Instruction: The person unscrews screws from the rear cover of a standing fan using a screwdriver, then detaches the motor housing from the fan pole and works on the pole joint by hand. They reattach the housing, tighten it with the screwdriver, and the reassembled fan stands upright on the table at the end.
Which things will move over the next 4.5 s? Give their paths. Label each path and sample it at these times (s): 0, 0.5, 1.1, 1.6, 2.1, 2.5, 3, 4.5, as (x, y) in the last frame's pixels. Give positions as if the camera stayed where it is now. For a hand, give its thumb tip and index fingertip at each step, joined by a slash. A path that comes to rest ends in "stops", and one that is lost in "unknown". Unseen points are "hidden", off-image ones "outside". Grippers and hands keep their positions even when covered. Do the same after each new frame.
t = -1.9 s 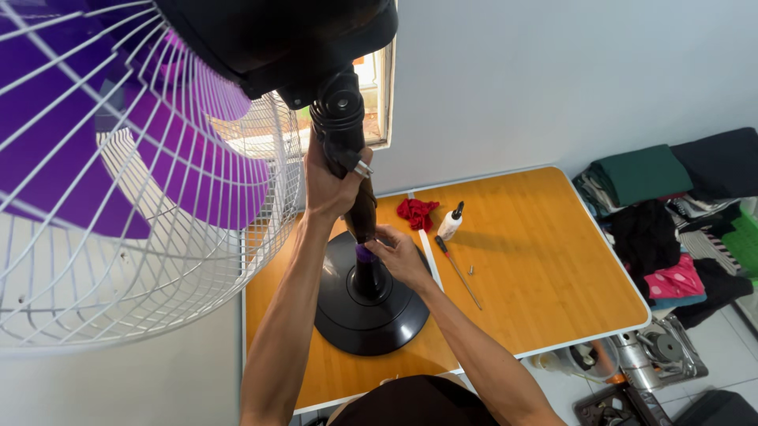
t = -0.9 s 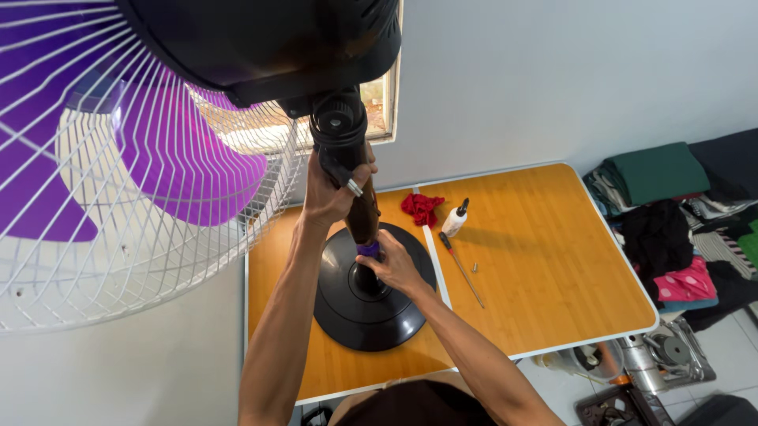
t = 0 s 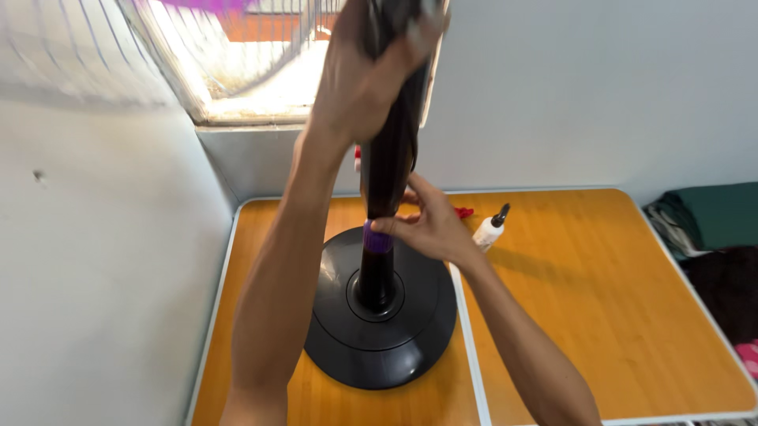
right hand: (373, 225)/(377, 174) (358, 198)/(370, 149) (348, 174)/(368, 148) (365, 222)/(363, 198) (369, 212)/(362, 205) (365, 218)/(363, 206) (369, 219)/(361, 211) (367, 227)/(361, 212)

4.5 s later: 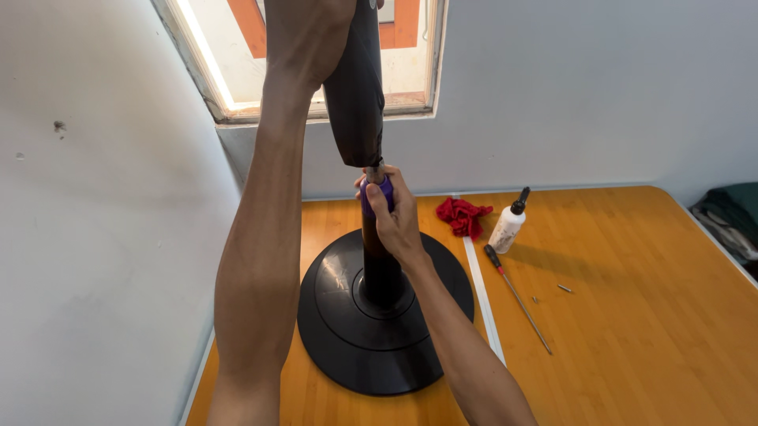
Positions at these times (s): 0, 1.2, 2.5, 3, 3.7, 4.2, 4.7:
left hand: outside/(370, 0) outside/(301, 17) (324, 11)/(331, 21) (341, 4)/(336, 26) outside/(372, 6) outside/(395, 12) unknown
right hand: (369, 182)/(364, 172) (368, 185)/(361, 177) (365, 180)/(359, 179) (369, 181)/(363, 179) (376, 174)/(369, 172) (384, 187)/(378, 174) (348, 118)/(370, 63)

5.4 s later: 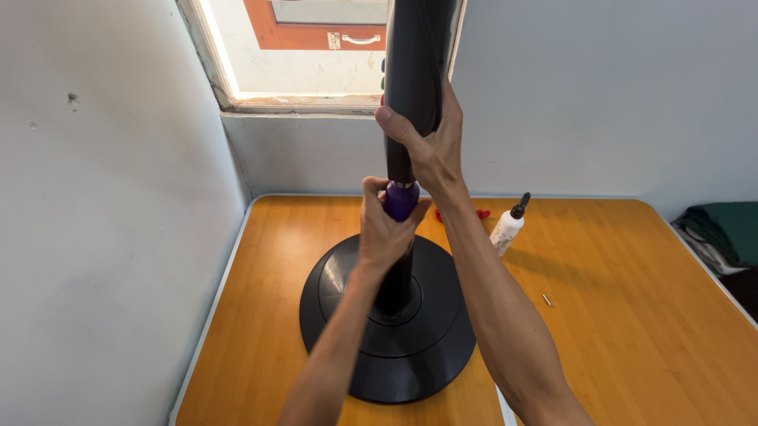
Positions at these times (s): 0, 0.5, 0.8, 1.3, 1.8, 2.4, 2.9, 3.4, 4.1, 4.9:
long silver screw: (547, 301) (547, 301) (547, 301) (547, 301) (547, 301) hidden hidden hidden (558, 308) (468, 135)
left hand: (428, 201)/(396, 182) (429, 195)/(400, 166) (431, 192)/(407, 162) (438, 138)/(419, 178) (425, 131)/(418, 167) (422, 140)/(421, 173) (420, 149)/(421, 174) (422, 148)/(415, 168) (412, 150)/(404, 179) (419, 151)/(414, 188)
right hand: (378, 117)/(399, 75) (380, 96)/(400, 60) (393, 47)/(412, 14) (388, 45)/(410, 2) (384, 32)/(405, 2) (382, 39)/(411, 6) (392, 60)/(414, 32) (488, 91)/(468, 61) (545, 298)/(552, 296) (450, 133)/(456, 121)

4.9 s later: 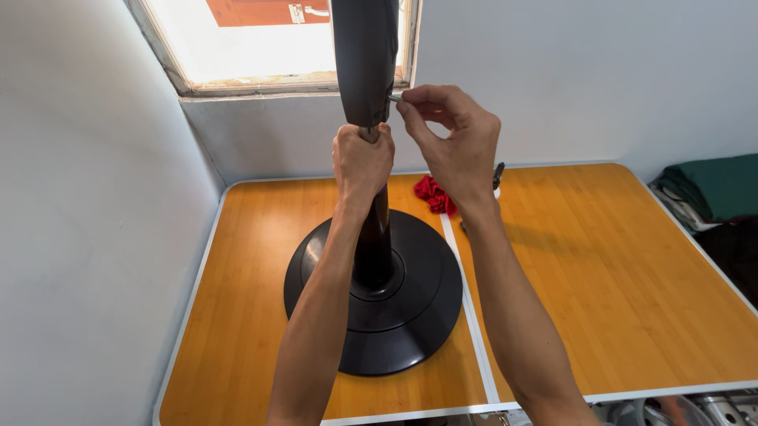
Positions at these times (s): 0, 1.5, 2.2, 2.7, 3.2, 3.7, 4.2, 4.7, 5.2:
right hand: (406, 102)/(411, 89) (404, 78)/(411, 117) (409, 80)/(408, 118) (408, 80)/(408, 114) (406, 80)/(407, 116) (403, 80)/(406, 124) (403, 84)/(408, 124) (403, 83)/(404, 116) (400, 80)/(399, 112)

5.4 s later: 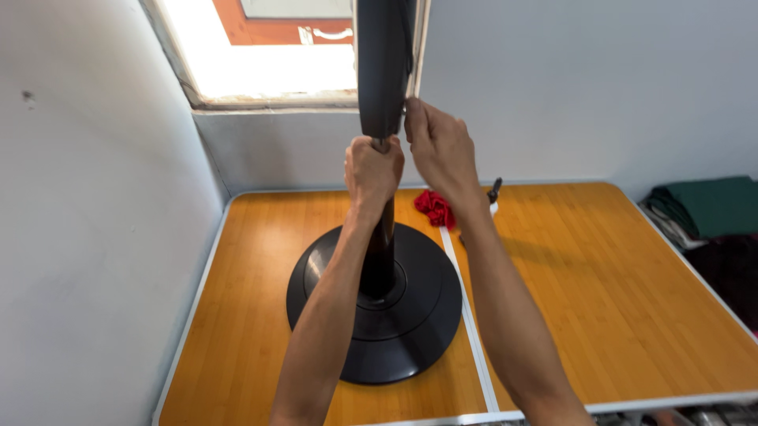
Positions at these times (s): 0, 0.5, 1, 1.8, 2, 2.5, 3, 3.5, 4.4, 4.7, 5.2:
screwdriver with black and red handle: hidden (488, 274) (492, 164) (551, 130) (545, 128) (541, 125) (545, 123) (539, 126) (540, 131) (546, 128) (546, 133)
right hand: (414, 104)/(416, 141) (471, 251)/(481, 249) (484, 166)/(492, 162) (605, 132)/(663, 121) (600, 129)/(653, 118) (590, 126)/(645, 115) (561, 112)/(578, 115) (571, 121)/(601, 103) (563, 125)/(592, 106) (568, 123)/(578, 109) (555, 125)/(550, 132)

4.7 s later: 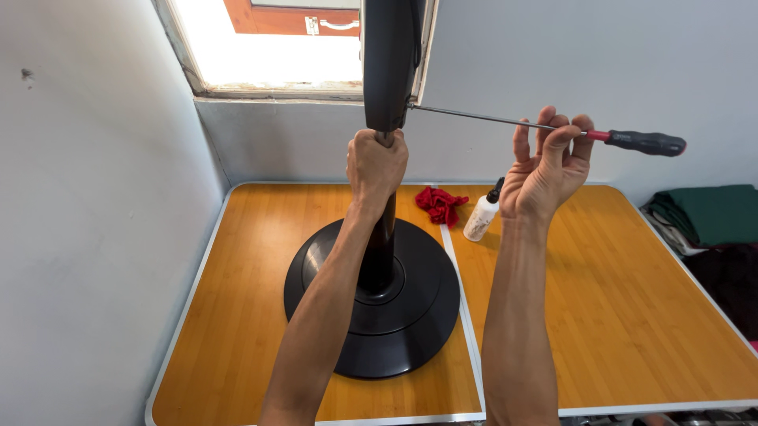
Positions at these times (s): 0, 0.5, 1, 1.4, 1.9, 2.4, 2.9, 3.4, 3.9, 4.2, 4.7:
right hand: (570, 124)/(581, 110) (558, 125)/(552, 132) (564, 124)/(569, 122) (559, 119)/(561, 118) (556, 120)/(552, 129) (564, 117)/(580, 105) (550, 119)/(567, 106) (547, 121)/(541, 134) (555, 120)/(567, 102) (552, 117)/(564, 95) (542, 117)/(537, 127)

